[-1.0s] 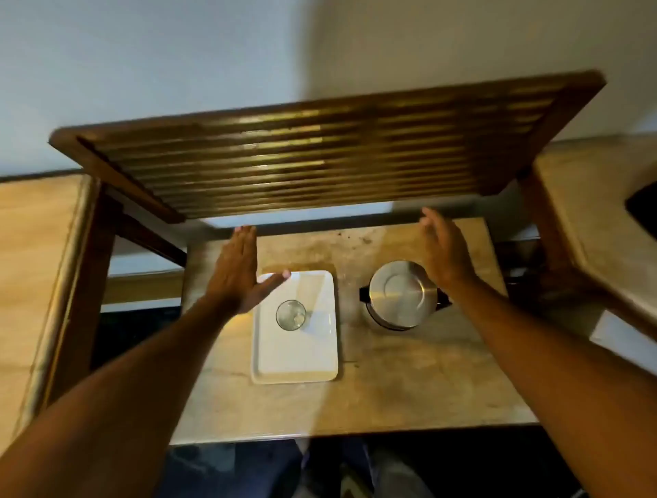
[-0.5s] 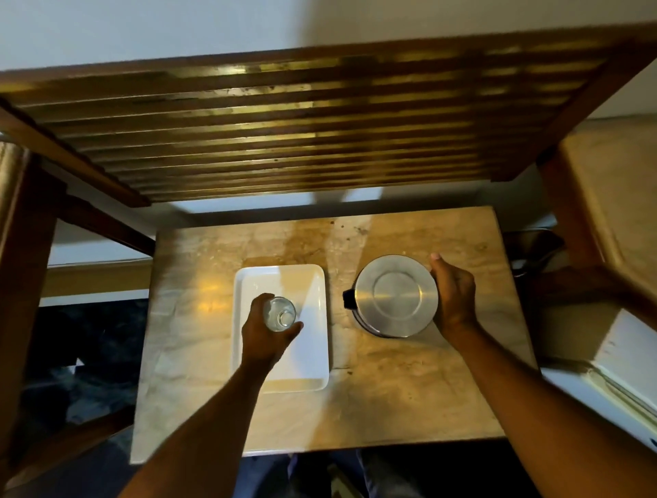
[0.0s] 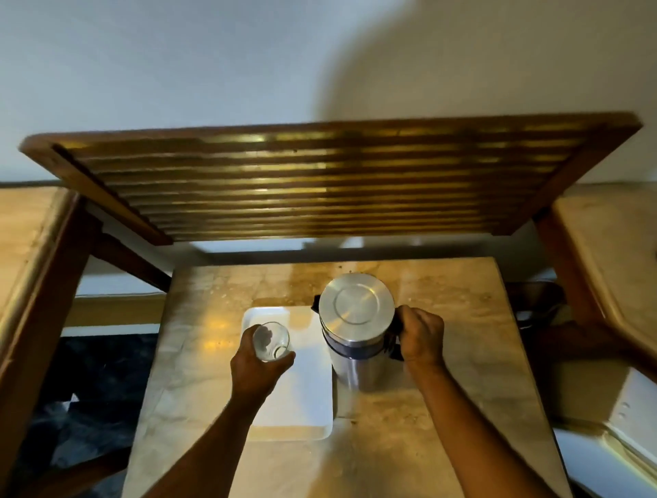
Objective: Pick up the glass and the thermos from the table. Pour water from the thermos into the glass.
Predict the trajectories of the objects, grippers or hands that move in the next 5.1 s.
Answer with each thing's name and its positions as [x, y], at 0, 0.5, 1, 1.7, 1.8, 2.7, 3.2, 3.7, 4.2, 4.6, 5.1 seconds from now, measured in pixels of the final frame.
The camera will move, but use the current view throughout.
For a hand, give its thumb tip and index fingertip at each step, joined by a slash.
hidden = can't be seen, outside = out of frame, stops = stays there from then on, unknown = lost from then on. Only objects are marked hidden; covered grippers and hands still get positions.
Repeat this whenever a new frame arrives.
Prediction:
clear drinking glass: [272, 343] outside hidden hidden hidden hidden hidden hidden hidden hidden hidden
left hand: [295, 356]/[267, 329] [160, 199]/[99, 103] unknown
right hand: [397, 312]/[397, 330] outside unknown

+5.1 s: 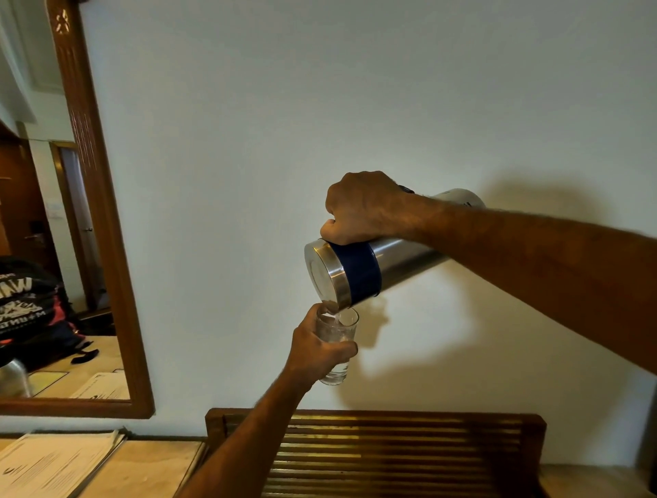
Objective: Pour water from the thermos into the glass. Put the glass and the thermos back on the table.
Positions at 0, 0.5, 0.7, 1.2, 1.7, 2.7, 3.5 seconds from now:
clear drinking glass: [335, 346] [333, 344] [332, 342] [336, 344] [334, 357] outside outside
steel thermos with blue band: [394, 253] [395, 254] [396, 256] [403, 264] [408, 328] outside outside
left hand: [359, 348]/[340, 309] [357, 347]/[337, 309] [355, 347]/[335, 309] [357, 348]/[339, 312] [353, 365]/[337, 326] outside outside
right hand: [336, 226]/[355, 223] [337, 224]/[357, 221] [339, 224]/[360, 219] [347, 228]/[369, 227] [392, 261]/[413, 276] outside outside

